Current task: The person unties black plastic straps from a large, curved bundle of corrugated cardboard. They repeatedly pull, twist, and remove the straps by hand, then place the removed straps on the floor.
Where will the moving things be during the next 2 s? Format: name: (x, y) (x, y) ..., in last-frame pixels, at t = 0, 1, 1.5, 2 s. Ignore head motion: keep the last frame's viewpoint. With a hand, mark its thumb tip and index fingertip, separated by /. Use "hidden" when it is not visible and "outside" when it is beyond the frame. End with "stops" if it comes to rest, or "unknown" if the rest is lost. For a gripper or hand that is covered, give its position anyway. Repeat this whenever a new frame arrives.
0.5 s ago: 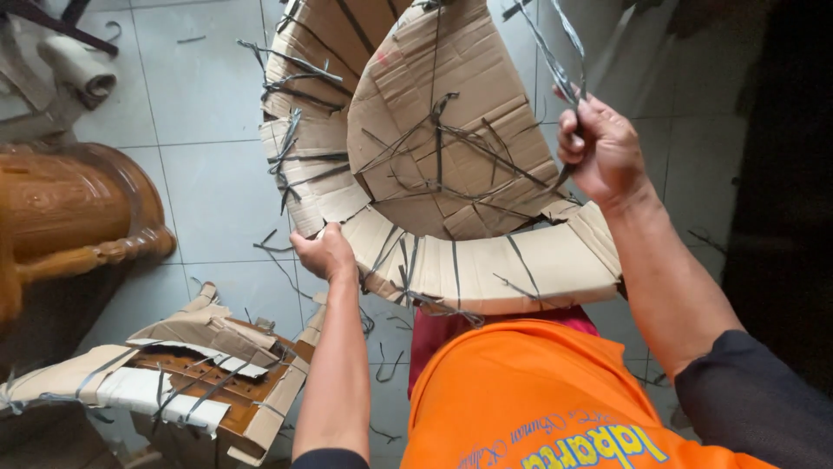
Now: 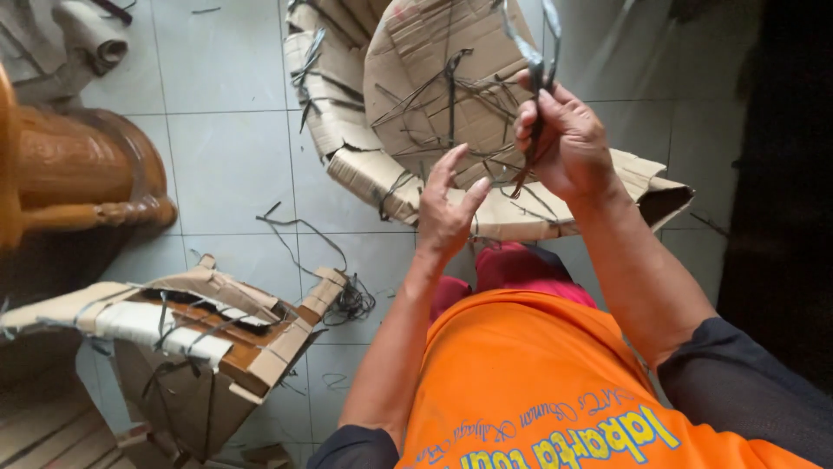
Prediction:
black plastic strap: (539, 76) (458, 276) (471, 271) (514, 191)
left hand: (479, 182)/(462, 146) (451, 268)/(470, 268) (435, 241)/(459, 250) (529, 207)/(531, 226)
right hand: (539, 97)/(517, 81) (464, 315)/(470, 335) (473, 300)/(480, 312) (543, 198)/(517, 197)

